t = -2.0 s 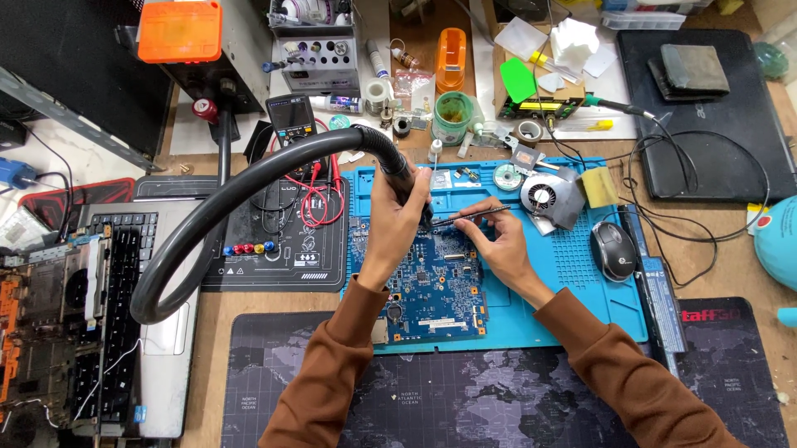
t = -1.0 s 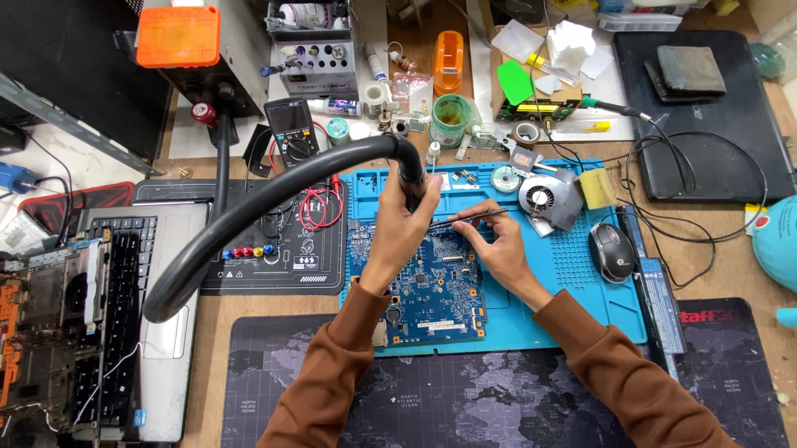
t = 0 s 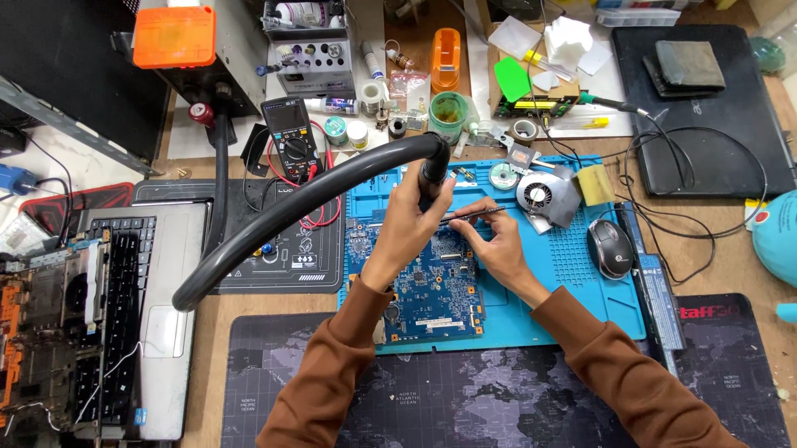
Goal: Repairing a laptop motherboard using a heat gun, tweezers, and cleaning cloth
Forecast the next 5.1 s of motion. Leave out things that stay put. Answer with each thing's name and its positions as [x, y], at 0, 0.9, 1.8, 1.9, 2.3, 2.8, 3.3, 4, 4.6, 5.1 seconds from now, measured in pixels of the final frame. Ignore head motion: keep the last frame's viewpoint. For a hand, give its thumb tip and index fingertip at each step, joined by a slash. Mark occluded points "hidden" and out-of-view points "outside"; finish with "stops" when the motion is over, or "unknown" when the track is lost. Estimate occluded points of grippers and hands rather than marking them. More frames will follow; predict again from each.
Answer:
black heat gun with hose: [432, 180] [435, 181] [439, 181] [439, 181] [440, 181] [439, 180] [419, 177] [392, 180] stops
metal tweezers: [471, 214] [471, 214] [471, 214] [471, 214] [470, 214] [470, 214] [480, 208] [474, 191] stops
left hand: [450, 185]/[449, 158] [452, 186]/[452, 163] [454, 188]/[454, 174] [456, 187]/[455, 174] [456, 188]/[456, 170] [453, 188]/[454, 170] [441, 183]/[439, 183] [423, 182]/[415, 188] stops
right hand: [450, 222]/[452, 214] [450, 222]/[451, 213] [451, 221]/[451, 213] [451, 221]/[452, 213] [449, 222]/[452, 214] [450, 222]/[451, 214] [457, 214]/[460, 207] [460, 194]/[463, 187] stops

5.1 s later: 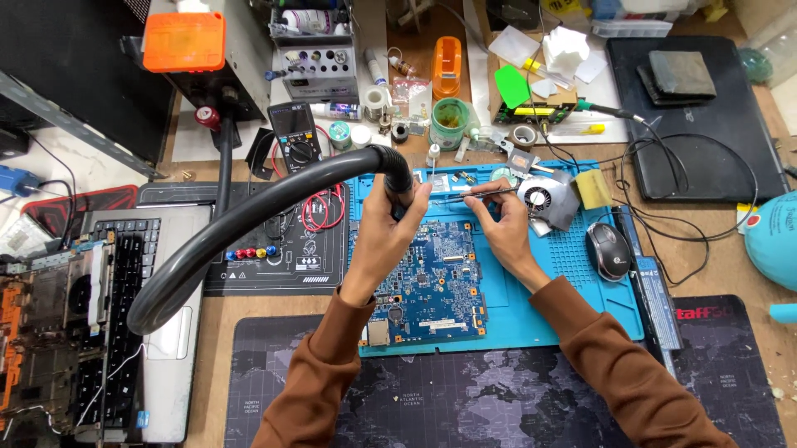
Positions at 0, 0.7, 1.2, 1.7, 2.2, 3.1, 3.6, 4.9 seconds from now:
black heat gun with hose: [400, 187] [381, 209] [380, 226] [412, 218] [454, 189] [208, 201] [24, 173] [112, 129]
metal tweezers: [481, 194] [517, 203] [499, 253] [495, 260] [491, 267] stops
left hand: [427, 189]/[421, 193] [412, 199]/[402, 200] [389, 209]/[391, 201] [430, 240]/[418, 197] [449, 296]/[437, 237] [212, 254]/[178, 237] [39, 231]/[9, 222] [131, 171]/[147, 184]
right hand: [466, 195]/[468, 192] [509, 206]/[507, 198] [500, 263]/[503, 224] [432, 259]/[400, 256] [455, 190]/[436, 204] [244, 332]/[225, 323] [215, 351]/[202, 343] [319, 309]/[316, 306]

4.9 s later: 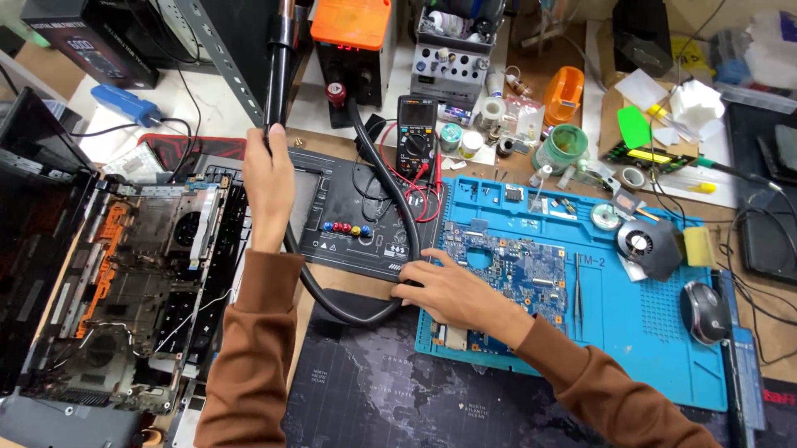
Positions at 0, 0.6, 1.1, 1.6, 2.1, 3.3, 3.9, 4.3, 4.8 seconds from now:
black heat gun with hose: [278, 85] [293, 27] [295, 40] stops
left hand: [277, 127]/[280, 142] [285, 64]/[286, 77] [289, 95]/[284, 92] [390, 153]/[364, 112] [518, 218]/[522, 190] [602, 257]/[608, 240] [623, 263]/[629, 247] [625, 262]/[630, 248] [625, 281]/[624, 274]
right hand: [403, 300]/[400, 296] [384, 284]/[368, 272] [383, 288]/[365, 272] [424, 304]/[411, 283] [546, 287]/[540, 265] [659, 261]/[660, 241] [670, 262]/[673, 246] [675, 264]/[678, 250] [651, 280]/[669, 246]

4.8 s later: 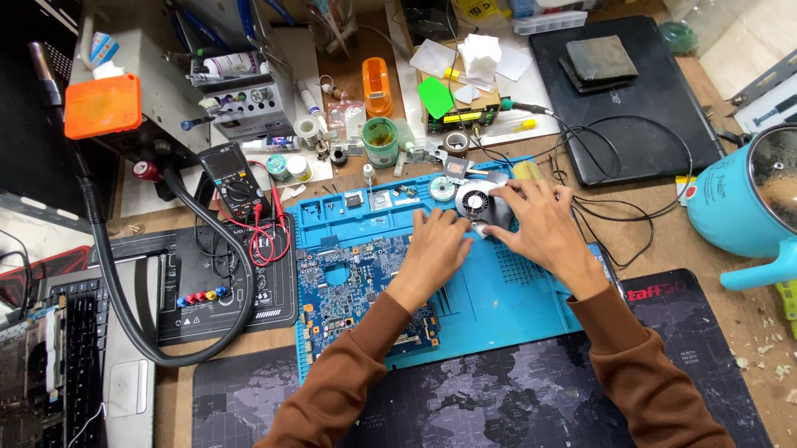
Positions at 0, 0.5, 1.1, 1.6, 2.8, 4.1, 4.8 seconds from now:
small white cleaning cloth: [479, 229] [482, 221] [485, 219] [429, 240] [396, 228] [370, 250] [372, 252]
left hand: [469, 240]/[468, 234] [486, 249]/[488, 236] [473, 249]/[482, 241] [416, 252]/[412, 235] [284, 241]/[293, 235] [261, 252]/[284, 242] [265, 252]/[286, 243]
right hand: [492, 230]/[493, 194] [498, 216]/[496, 189] [499, 210]/[501, 186] [494, 223]/[492, 198] [400, 233]/[393, 226] [382, 259]/[366, 253] [382, 263]/[368, 256]

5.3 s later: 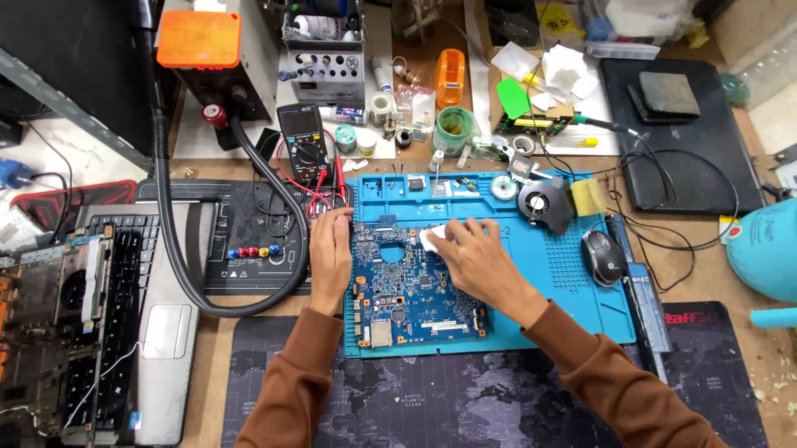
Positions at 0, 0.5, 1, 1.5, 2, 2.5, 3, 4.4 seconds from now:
small white cleaning cloth: [432, 238] [432, 239] [431, 229] [432, 236] [431, 235] [431, 234] [444, 224] [519, 226]
right hand: [444, 248]/[428, 239] [443, 249]/[431, 243] [442, 244]/[425, 233] [439, 252]/[429, 245] [437, 246]/[427, 243] [436, 244]/[429, 243] [455, 229]/[445, 225] [493, 266]/[494, 252]

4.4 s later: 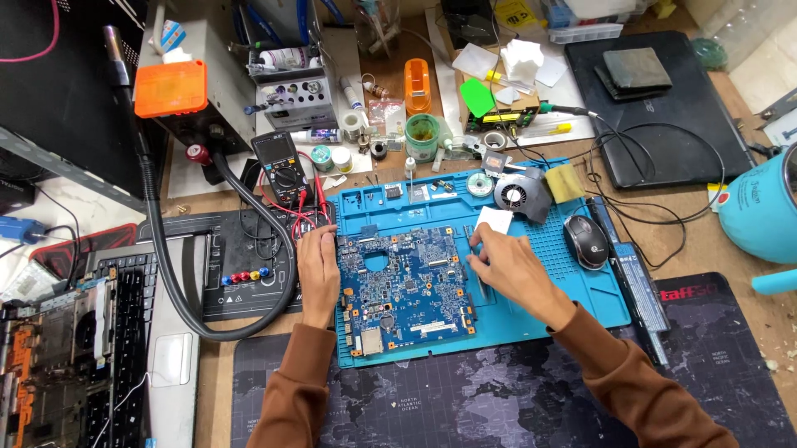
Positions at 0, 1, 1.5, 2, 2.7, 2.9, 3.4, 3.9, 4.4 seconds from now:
metal tweezers: [479, 268] [478, 230] [427, 229] [319, 112] [306, 93] [305, 93] [307, 92] hidden hidden
left hand: [324, 234]/[337, 229] [322, 235]/[336, 229] [315, 217]/[332, 212] [301, 199]/[321, 197] [304, 200]/[324, 196] [305, 200]/[324, 196] [305, 201]/[325, 197] [304, 200]/[323, 198] [312, 200]/[329, 201]
right hand: [474, 263]/[474, 249] [467, 240]/[456, 228] [424, 230]/[425, 223] [314, 118]/[316, 112] [305, 99]/[300, 88] [303, 98]/[300, 88] [306, 103]/[302, 84] [315, 128]/[318, 83] [426, 207]/[425, 189]

